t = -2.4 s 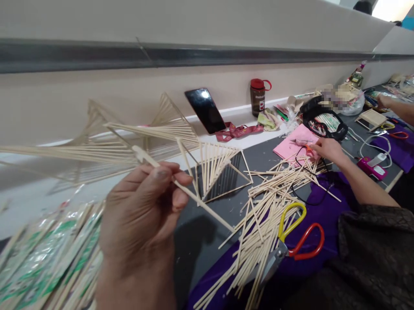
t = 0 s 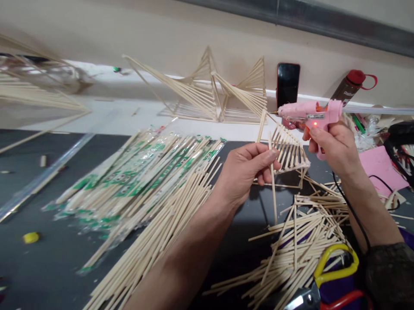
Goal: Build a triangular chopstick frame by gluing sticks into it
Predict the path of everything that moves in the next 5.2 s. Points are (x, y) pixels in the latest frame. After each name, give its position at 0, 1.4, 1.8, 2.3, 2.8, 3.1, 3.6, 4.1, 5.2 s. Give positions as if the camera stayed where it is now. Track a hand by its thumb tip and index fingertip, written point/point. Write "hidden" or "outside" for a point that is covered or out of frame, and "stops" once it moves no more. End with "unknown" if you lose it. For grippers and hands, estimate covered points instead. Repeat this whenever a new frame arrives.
single wooden chopstick: (273, 179) (273, 177) (269, 172) (267, 173) (266, 181) (267, 181) (267, 182) (267, 183) (280, 195)
pink hot glue gun: (314, 117) (312, 117) (314, 118) (323, 118) (331, 132) (330, 133) (330, 133) (333, 131) (386, 178)
left hand: (281, 152)/(274, 162) (282, 151)/(277, 158) (277, 150)/(278, 151) (279, 155)/(273, 155) (284, 156)/(268, 158) (285, 156)/(270, 159) (286, 155)/(271, 159) (284, 156)/(273, 159) (303, 170)/(286, 167)
right hand: (308, 126)/(306, 139) (307, 129)/(306, 137) (308, 129)/(308, 141) (317, 127)/(316, 141) (330, 149)/(325, 160) (327, 150)/(328, 167) (326, 151)/(329, 167) (329, 147)/(326, 161) (392, 179)/(394, 184)

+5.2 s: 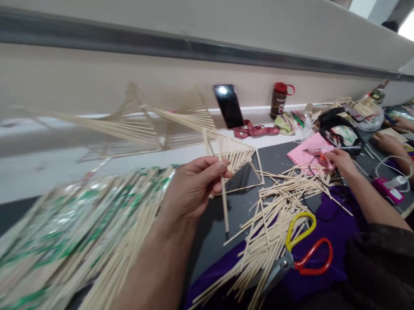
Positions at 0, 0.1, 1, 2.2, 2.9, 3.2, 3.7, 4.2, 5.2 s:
single wooden chopstick: (223, 189) (222, 188) (217, 178) (208, 168) stops
left hand: (235, 165)/(226, 167) (232, 166)/(222, 169) (227, 163)/(222, 169) (212, 159)/(210, 166) (211, 158)/(209, 165) (211, 158)/(210, 165) stops
right hand: (324, 153)/(328, 156) (324, 156)/(330, 159) (215, 155)/(223, 161) (212, 133)/(210, 139) (210, 133)/(210, 141) (209, 131)/(212, 142) stops

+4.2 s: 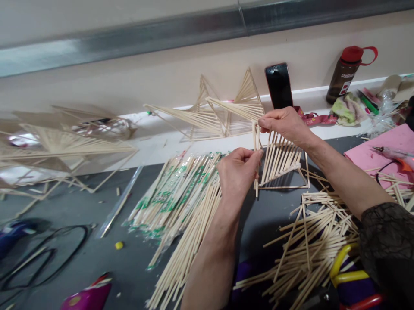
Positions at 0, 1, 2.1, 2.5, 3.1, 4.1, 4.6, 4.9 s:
left hand: (260, 151)/(258, 160) (260, 150)/(258, 160) (262, 194)/(262, 198) (262, 191)/(263, 193) (260, 188)/(262, 193) stops

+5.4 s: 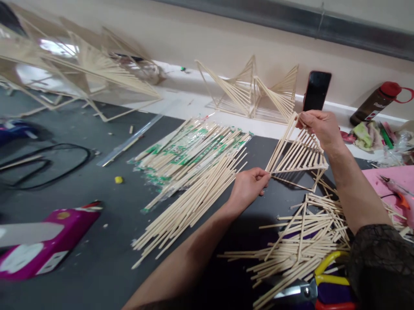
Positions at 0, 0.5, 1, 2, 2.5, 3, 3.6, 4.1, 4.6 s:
pink hot glue gun: (400, 190) (400, 190) (400, 190) (400, 190) hidden hidden (319, 186) (306, 190) (302, 189)
right hand: (299, 116)/(297, 124) (298, 114)/(298, 124) (312, 107)/(311, 111) outside unknown

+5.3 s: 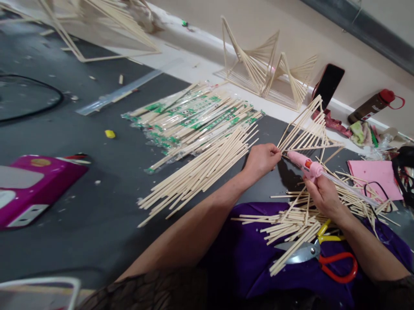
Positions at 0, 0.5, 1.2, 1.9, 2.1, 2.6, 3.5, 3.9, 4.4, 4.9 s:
pink hot glue gun: (307, 165) (306, 165) (306, 165) (306, 166) (305, 166) (314, 167) (318, 172) (324, 172) (328, 169) (328, 169)
left hand: (279, 155)/(280, 157) (279, 155)/(280, 158) (280, 155)/(280, 158) (280, 154)/(280, 157) (279, 154)/(280, 158) (279, 154)/(280, 157) (279, 153)/(277, 156) (278, 153)/(276, 144) (283, 154)/(278, 153) (281, 162)/(278, 163)
right hand: (305, 180)/(301, 170) (304, 181)/(300, 169) (304, 181)/(299, 172) (304, 181)/(300, 171) (304, 181)/(300, 170) (311, 182)/(307, 182) (320, 188)/(312, 183) (329, 189)/(320, 185) (335, 187)/(322, 182) (336, 186)/(322, 183)

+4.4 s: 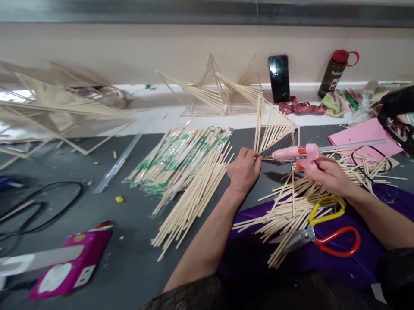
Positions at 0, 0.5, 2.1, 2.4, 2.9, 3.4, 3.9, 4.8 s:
pink hot glue gun: (299, 155) (299, 155) (390, 106) outside outside outside outside (359, 128)
left hand: (259, 156)/(257, 157) (260, 164)/(259, 166) (117, 145)/(108, 179) (165, 91)/(147, 107) (313, 109)/(307, 106) (377, 104)/(378, 87) (343, 254)/(332, 248) (336, 120)/(339, 107)
right hand: (305, 171)/(295, 170) (306, 170)/(296, 171) (390, 123)/(381, 118) outside/(407, 113) outside outside/(410, 114) outside (358, 154)/(344, 146)

